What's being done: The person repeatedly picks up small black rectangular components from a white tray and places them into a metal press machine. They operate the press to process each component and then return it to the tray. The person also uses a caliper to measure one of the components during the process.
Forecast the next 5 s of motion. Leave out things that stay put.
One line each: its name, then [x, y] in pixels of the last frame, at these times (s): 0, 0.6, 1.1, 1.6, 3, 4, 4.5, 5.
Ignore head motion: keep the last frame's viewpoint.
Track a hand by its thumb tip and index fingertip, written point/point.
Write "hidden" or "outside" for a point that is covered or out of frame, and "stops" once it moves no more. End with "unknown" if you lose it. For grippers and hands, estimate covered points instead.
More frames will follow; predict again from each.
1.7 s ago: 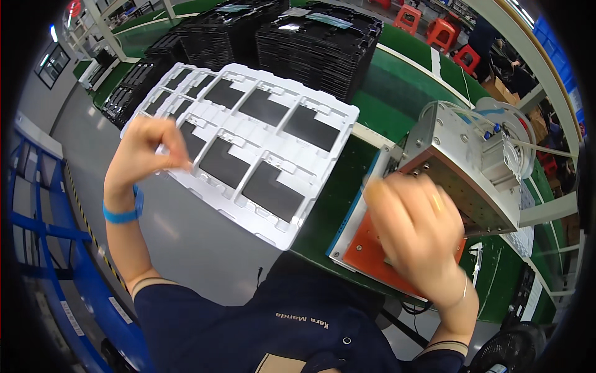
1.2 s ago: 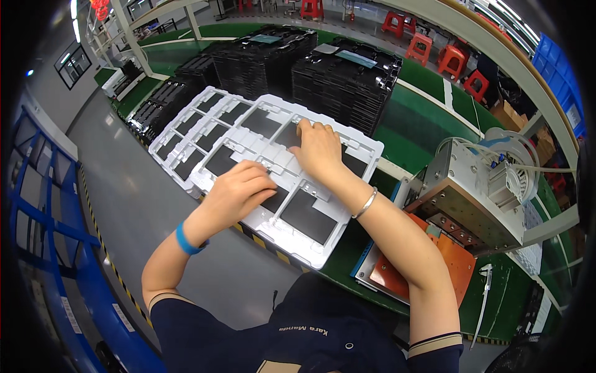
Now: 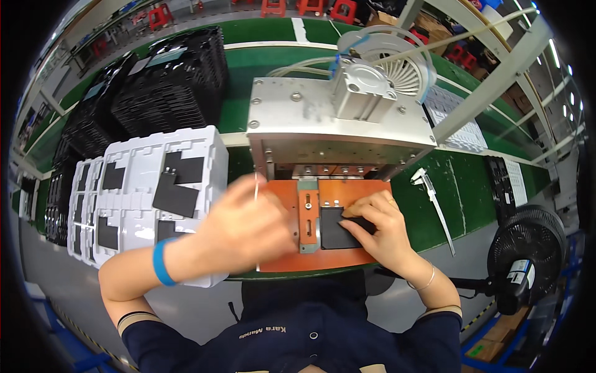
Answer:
black L-shaped component: [343, 229] [337, 230] [345, 228] [339, 203] [338, 207] [137, 171] [150, 168] [148, 168]
black L-shaped component: [175, 196] [175, 196] [175, 196] [175, 196] [175, 196] [171, 198] [183, 188] [347, 228]
left hand: [282, 243]/[279, 230] [308, 293]/[329, 259] [305, 292]/[330, 256] [306, 276]/[329, 232] [307, 276]/[327, 237] [127, 161]/[131, 156] [162, 196]/[156, 169] [239, 248]/[254, 205]
right hand: [348, 223]/[349, 213] [345, 221]/[334, 203] [352, 235]/[355, 211] [348, 227]/[350, 207] [347, 231]/[352, 212] [192, 221]/[186, 192] [200, 210]/[193, 186] [363, 246]/[364, 221]

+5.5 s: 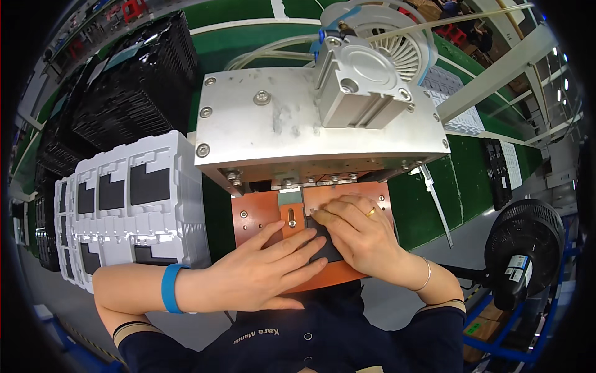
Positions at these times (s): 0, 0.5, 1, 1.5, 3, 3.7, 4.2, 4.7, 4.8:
black L-shaped component: [325, 242] [323, 238] [324, 222] [325, 218] hidden hidden [329, 217] [183, 262] [114, 258]
left hand: [300, 306]/[321, 263] [297, 307]/[317, 262] [297, 302]/[315, 250] [297, 294]/[310, 244] [297, 291]/[318, 243] [296, 293]/[314, 246] [300, 286]/[319, 237] [168, 271]/[162, 251] [109, 258]/[98, 233]
right hand: [334, 229]/[320, 211] [331, 227]/[315, 209] [339, 246]/[342, 223] [338, 241]/[343, 219] [339, 245]/[346, 224] [339, 242]/[347, 226] [342, 238]/[347, 220] [263, 298]/[251, 256] [229, 301]/[202, 262]

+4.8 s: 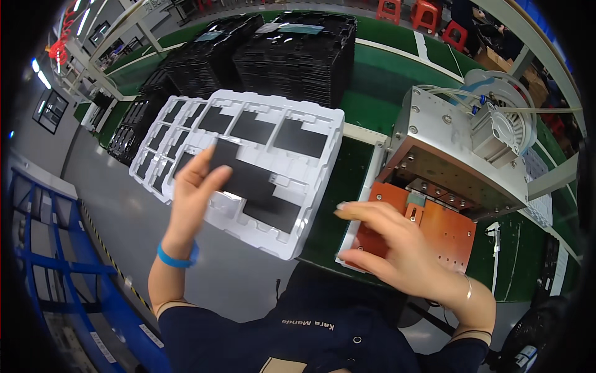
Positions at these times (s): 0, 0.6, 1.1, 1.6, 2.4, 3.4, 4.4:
black L-shaped component: [240, 174] [225, 183] stops
black L-shaped component: [272, 211] [262, 204] [395, 228] [430, 248] [424, 247] [430, 227] [429, 229]
black L-shaped component: [191, 168] [198, 177] [222, 163] [275, 151] stops
left hand: [230, 173]/[230, 148] [204, 159]/[200, 160] [242, 132]/[224, 143] [367, 209]/[362, 196] [377, 292]/[407, 260] [388, 277]/[411, 244] [385, 280]/[410, 246]
right hand: [344, 255]/[345, 212] [277, 218]/[277, 198] [406, 239]/[416, 223] [434, 244]/[436, 236] [427, 242]/[430, 222] [429, 253]/[439, 234] [430, 251]/[438, 234]

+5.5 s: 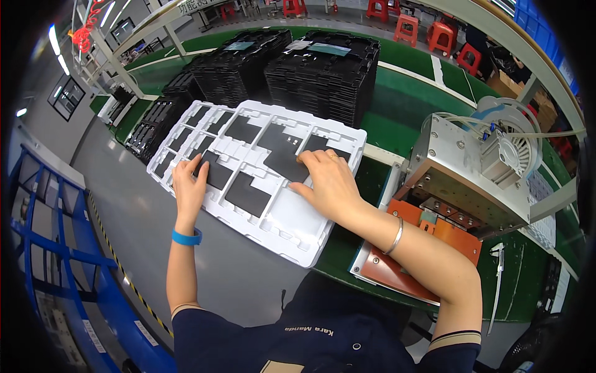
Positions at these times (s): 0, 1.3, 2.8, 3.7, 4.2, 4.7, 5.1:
black L-shaped component: [287, 160] [438, 262] [436, 245] [434, 247] [429, 264] [291, 220] [292, 214]
left hand: [205, 166]/[199, 156] [391, 300]/[421, 274] [401, 290]/[426, 256] [400, 289]/[426, 257] [417, 268]/[421, 248] [277, 197]/[268, 184] [208, 156]/[198, 165]
right hand: [297, 186]/[302, 162] [438, 263]/[444, 244] [437, 267]/[447, 250] [437, 268]/[446, 253] [433, 277]/[450, 262] [349, 273]/[344, 250] [303, 281]/[287, 246]

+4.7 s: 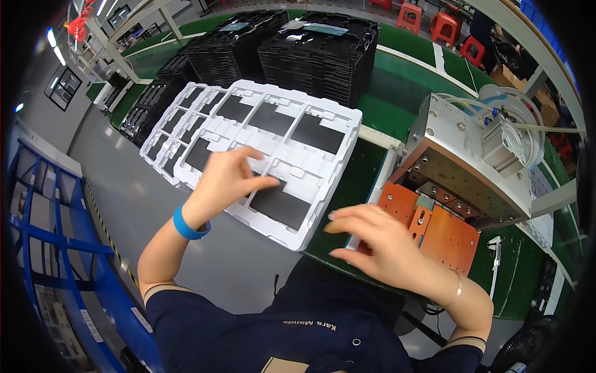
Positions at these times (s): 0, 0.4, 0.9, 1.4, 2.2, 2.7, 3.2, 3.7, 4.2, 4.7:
black L-shaped component: [271, 119] [271, 119] [267, 113] [183, 105] [172, 121] stops
black L-shaped component: [233, 171] [233, 171] [229, 171] [181, 166] [194, 131] stops
black L-shaped component: [198, 155] [198, 155] [188, 148] [145, 174] [177, 160] [172, 158] stops
black L-shaped component: [279, 202] [280, 196] [281, 195] [227, 158] [212, 105] stops
white plastic tray: [261, 154] [261, 154] [253, 145] [189, 134] [183, 126] stops
black L-shaped component: hidden hidden hidden [315, 137] [315, 137] [315, 137] [313, 130] [432, 251] [428, 248] [421, 250]
black L-shaped component: hidden hidden hidden hidden [233, 111] [233, 111] [246, 110] [281, 148] [271, 144] [271, 144]
left hand: [265, 178]/[257, 165] [198, 138]/[189, 148] [193, 105]/[199, 113] [135, 139]/[146, 136] [162, 162]/[146, 163] [171, 127]/[158, 116] [260, 92]/[250, 97] [306, 125]/[288, 127] [386, 290]/[418, 258] [381, 293]/[414, 264]
right hand: [338, 259]/[333, 234] [291, 266]/[274, 229] [292, 265]/[278, 247] [298, 260]/[290, 253] [306, 257]/[297, 246] [329, 161]/[332, 142] [317, 140]/[329, 124] [433, 262]/[441, 241] [433, 244]/[437, 232] [430, 247]/[431, 225]

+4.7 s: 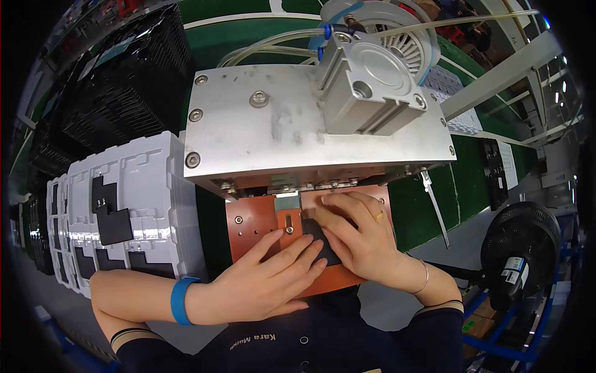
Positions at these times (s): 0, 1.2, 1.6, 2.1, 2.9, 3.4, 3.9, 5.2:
black L-shaped component: [321, 241] [324, 224] [328, 238] [325, 239] [298, 264] [83, 194] [79, 199] [79, 199]
black L-shaped component: [114, 225] [114, 225] [114, 225] [114, 225] [114, 225] [112, 227] [108, 208] [326, 242]
left hand: [304, 305]/[320, 263] [307, 295]/[315, 243] [304, 296]/[313, 247] [304, 296]/[311, 248] [268, 291]/[265, 264] [74, 191]/[70, 182] [69, 191]/[57, 174] [258, 341]/[250, 348]
right hand: [331, 232]/[316, 212] [333, 245]/[336, 220] [332, 248]/[335, 224] [332, 250]/[333, 225] [305, 290]/[317, 253] [136, 243]/[122, 216] [132, 215]/[126, 208] [330, 227]/[323, 212]

